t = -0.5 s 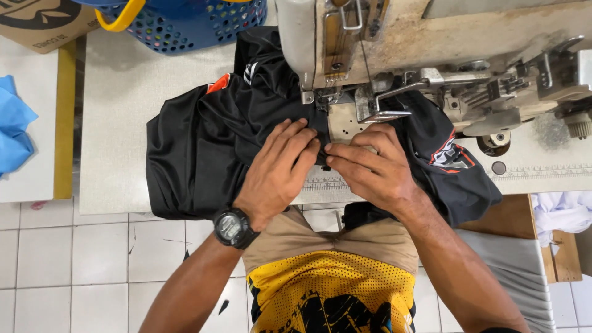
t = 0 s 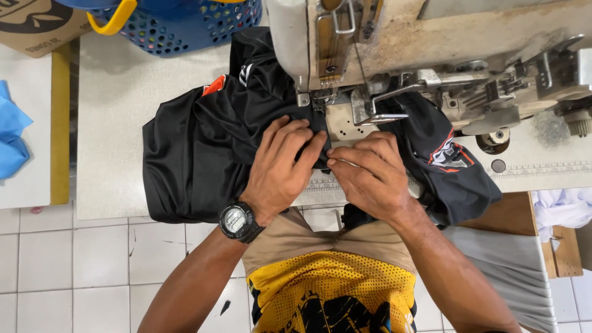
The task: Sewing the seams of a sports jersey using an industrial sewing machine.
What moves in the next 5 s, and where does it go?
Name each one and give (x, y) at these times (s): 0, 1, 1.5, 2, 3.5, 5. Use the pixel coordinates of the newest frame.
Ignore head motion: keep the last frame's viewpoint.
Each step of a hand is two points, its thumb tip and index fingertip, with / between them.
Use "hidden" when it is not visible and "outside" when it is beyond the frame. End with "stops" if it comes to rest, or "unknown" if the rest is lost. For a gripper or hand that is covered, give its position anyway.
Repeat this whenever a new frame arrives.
black sports jersey: (233, 131) (237, 127) (234, 127) (232, 126) (232, 125) (225, 119)
left hand: (316, 145)/(325, 130) (311, 151)/(327, 140) (313, 151)/(324, 139) (311, 151)/(323, 133) (316, 142)/(319, 141) (310, 140)/(314, 127)
right hand: (332, 157)/(329, 164) (331, 169)/(329, 176) (329, 162)/(328, 172) (326, 152)/(325, 161) (330, 143)/(326, 140) (319, 142)/(319, 126)

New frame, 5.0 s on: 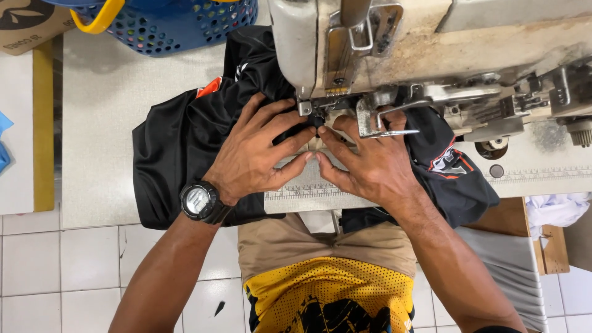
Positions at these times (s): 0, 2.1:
black sports jersey: (220, 128) (199, 131)
left hand: (310, 150)/(314, 137) (296, 104)/(294, 98)

